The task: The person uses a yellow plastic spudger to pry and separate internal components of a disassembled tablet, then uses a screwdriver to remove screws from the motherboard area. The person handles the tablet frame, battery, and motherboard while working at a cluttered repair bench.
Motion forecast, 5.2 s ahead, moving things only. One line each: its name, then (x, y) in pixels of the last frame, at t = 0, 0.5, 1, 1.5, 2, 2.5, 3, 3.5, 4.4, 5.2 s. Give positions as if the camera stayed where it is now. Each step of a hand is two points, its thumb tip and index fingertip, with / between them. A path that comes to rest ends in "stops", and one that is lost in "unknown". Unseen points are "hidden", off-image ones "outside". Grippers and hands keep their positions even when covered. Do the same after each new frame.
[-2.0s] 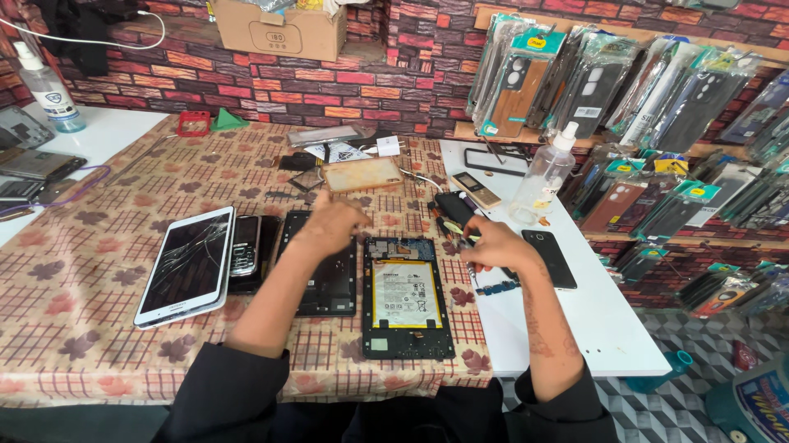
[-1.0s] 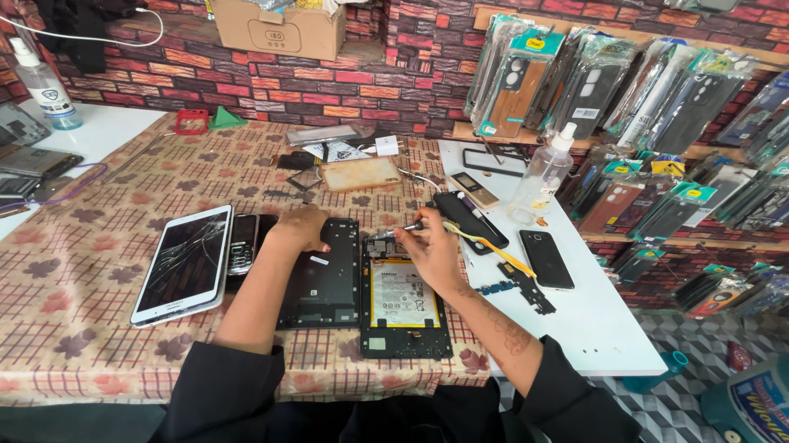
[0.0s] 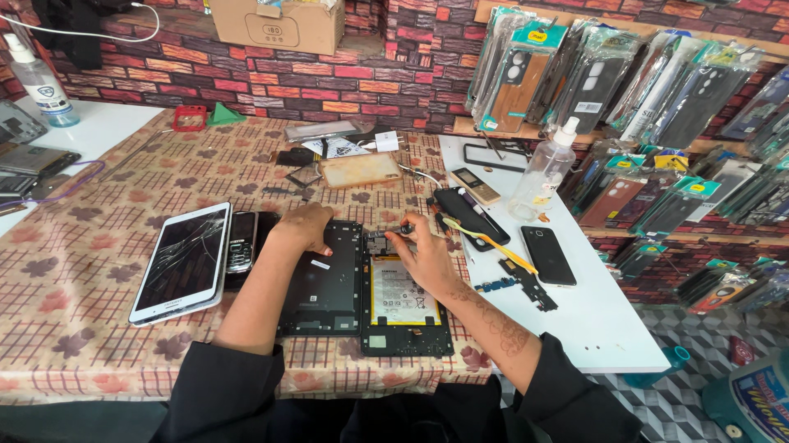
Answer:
silver precision screwdriver: (392, 231) (396, 229) (394, 231) (393, 231) (394, 231) (399, 226) (434, 225) (413, 221) (412, 223) (426, 214)
left hand: (328, 256)/(334, 211) (327, 257)/(334, 212) (327, 257)/(335, 211) (344, 243)/(350, 232) (351, 241)/(355, 235) (347, 240)/(350, 239) (392, 273)/(389, 263) (384, 266)/(380, 251) (385, 264)/(382, 249) (373, 252)/(395, 255)
right hand: (393, 238)/(406, 220) (394, 234)/(410, 219) (393, 237)/(407, 222) (392, 237)/(405, 221) (393, 236)/(408, 219) (403, 228)/(419, 214) (448, 204)/(457, 193) (405, 243)/(422, 190) (403, 247)/(418, 192) (418, 232)/(436, 185)

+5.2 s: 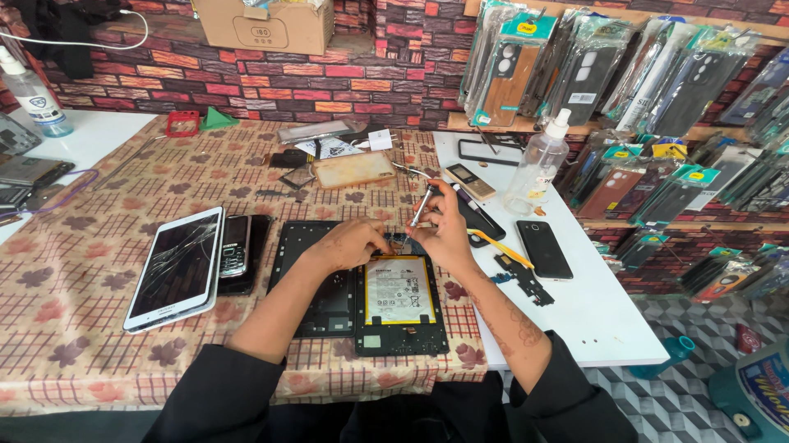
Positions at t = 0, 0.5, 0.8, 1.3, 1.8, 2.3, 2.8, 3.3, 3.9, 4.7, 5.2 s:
silver precision screwdriver: (419, 212) (418, 213) (417, 213) (400, 227) (406, 223) (407, 221) (407, 222) (409, 220) (412, 217) (412, 217) (406, 217)
left hand: (367, 251)/(390, 253) (367, 251)/(387, 252) (371, 249)/(385, 251) (372, 247)/(387, 251) (370, 247)/(384, 252) (367, 248)/(385, 251) (362, 248)/(386, 251) (353, 231)/(363, 229) (339, 229)/(348, 229) (337, 238)/(343, 235) (342, 240)/(338, 229)
right hand: (412, 230)/(428, 182) (408, 232)/(426, 182) (408, 233)/(424, 183) (400, 242)/(399, 205) (393, 243)/(411, 200) (399, 231)/(415, 195) (398, 235)/(414, 202) (400, 236)/(420, 195) (398, 227)/(422, 194) (410, 223)/(425, 192) (399, 231)/(415, 197)

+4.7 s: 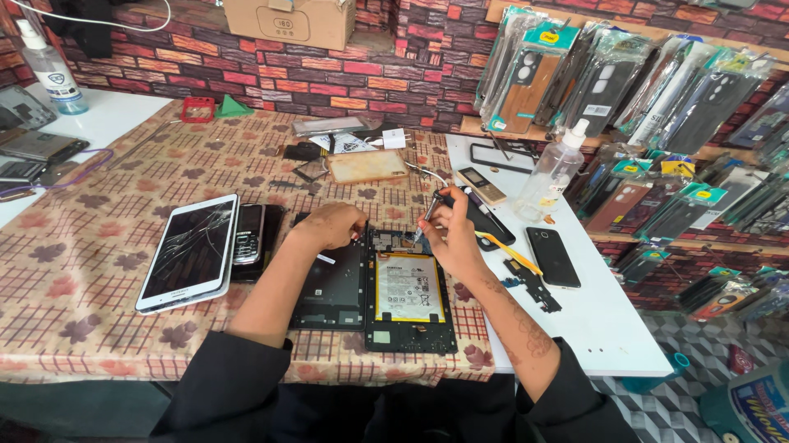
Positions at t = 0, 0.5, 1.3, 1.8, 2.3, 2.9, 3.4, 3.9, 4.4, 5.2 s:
silver precision screwdriver: (427, 218) (421, 217) (421, 219) (427, 213) (393, 243) (394, 243) (396, 241) (395, 241) (394, 243) (404, 233)
left hand: (350, 234)/(356, 232) (355, 236)/(351, 225) (345, 232)/(344, 224) (344, 236)/(343, 225) (345, 234)/(343, 223) (345, 234)/(343, 222) (346, 234)/(344, 223) stops
right hand: (425, 224)/(441, 193) (414, 231)/(432, 198) (408, 235)/(431, 199) (412, 227)/(435, 197) (391, 248)/(388, 239) (389, 249)/(386, 236) (394, 245)/(390, 232) (393, 244)/(389, 230) (390, 249)/(385, 234) (405, 236)/(402, 222)

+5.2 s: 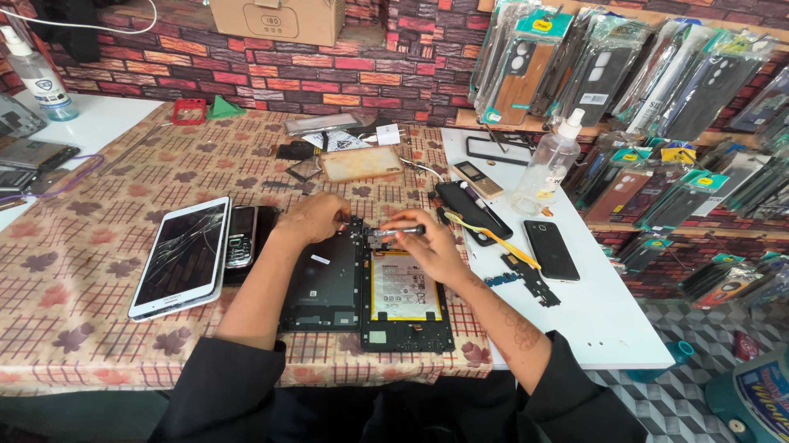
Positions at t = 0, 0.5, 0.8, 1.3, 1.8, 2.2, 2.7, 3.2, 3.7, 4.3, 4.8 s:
silver precision screwdriver: (398, 230) (427, 215) (427, 212) (423, 226) (423, 230) (423, 230) (422, 229) (418, 235) (438, 211) (439, 207) (450, 206)
left hand: (339, 229)/(344, 220) (356, 236)/(359, 230) (347, 240)/(357, 240) (400, 265)/(398, 259) (389, 255)/(390, 244) (389, 256)/(389, 246) (393, 261)/(395, 251) (392, 246)/(396, 240) (367, 235)/(391, 231) (364, 232)/(385, 232) (362, 232)/(385, 232)
right hand: (399, 232)/(395, 219) (428, 212)/(426, 203) (430, 208)/(431, 197) (418, 219)/(434, 201) (419, 222)/(431, 206) (418, 222)/(429, 206) (417, 222)/(427, 206) (413, 228)/(424, 209) (437, 201)/(451, 191) (437, 198)/(452, 189) (450, 194)/(463, 176)

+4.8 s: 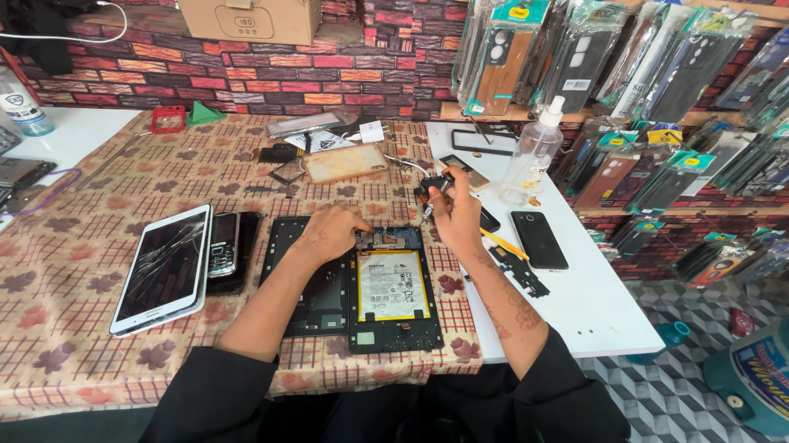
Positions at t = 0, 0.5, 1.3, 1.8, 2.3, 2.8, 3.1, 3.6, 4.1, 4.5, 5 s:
silver precision screwdriver: (433, 202) (432, 203) (422, 200) (424, 198) (425, 200) (420, 197) (418, 195) (419, 196) (422, 196) stops
left hand: (346, 233)/(369, 231) (347, 233)/(369, 230) (345, 232)/(370, 229) (331, 200)/(345, 193) (324, 231)/(322, 219) (332, 237)/(337, 227) (335, 239)/(339, 232) (335, 228)/(346, 221) (392, 272)/(398, 259) (390, 268)/(397, 257) (396, 281)/(401, 268)
right hand: (433, 189)/(445, 171) (429, 190)/(443, 170) (417, 205)/(424, 174) (414, 208)/(425, 168) (423, 203)/(428, 164) (407, 213)/(421, 173) (410, 211)/(422, 167) (407, 213)/(420, 172) (410, 211)/(430, 172) (415, 211)/(436, 171) (419, 206)/(438, 168)

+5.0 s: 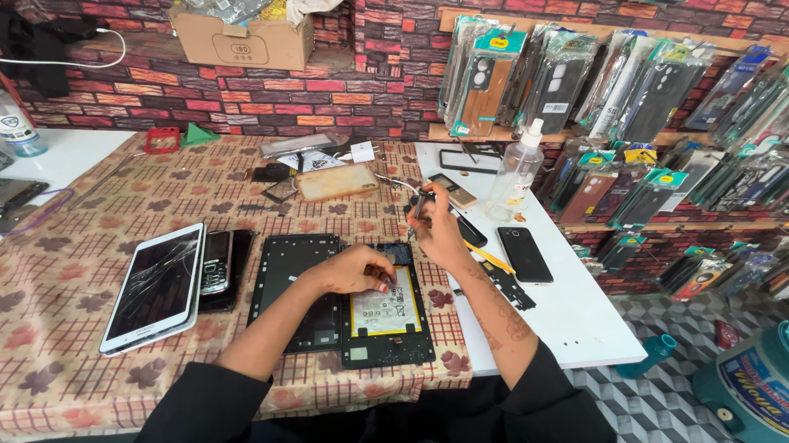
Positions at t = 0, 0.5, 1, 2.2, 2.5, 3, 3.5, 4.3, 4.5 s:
silver precision screwdriver: (415, 215) (416, 215) (415, 217) (399, 237) (402, 234) (406, 233) stops
left hand: (387, 295)/(392, 282) (386, 289)/(383, 279) (390, 285)/(385, 276) (372, 266)/(365, 256) (373, 266)/(366, 256) (377, 268)/(374, 258) (385, 277)/(387, 269) (393, 279)/(390, 271) (393, 276)/(391, 270)
right hand: (409, 222)/(426, 186) (402, 223)/(428, 187) (417, 221)/(430, 188) (393, 244)/(409, 212) (397, 239)/(414, 207) (400, 239)/(416, 207) (399, 237)/(416, 206) (407, 225)/(428, 197) (406, 229)/(425, 199)

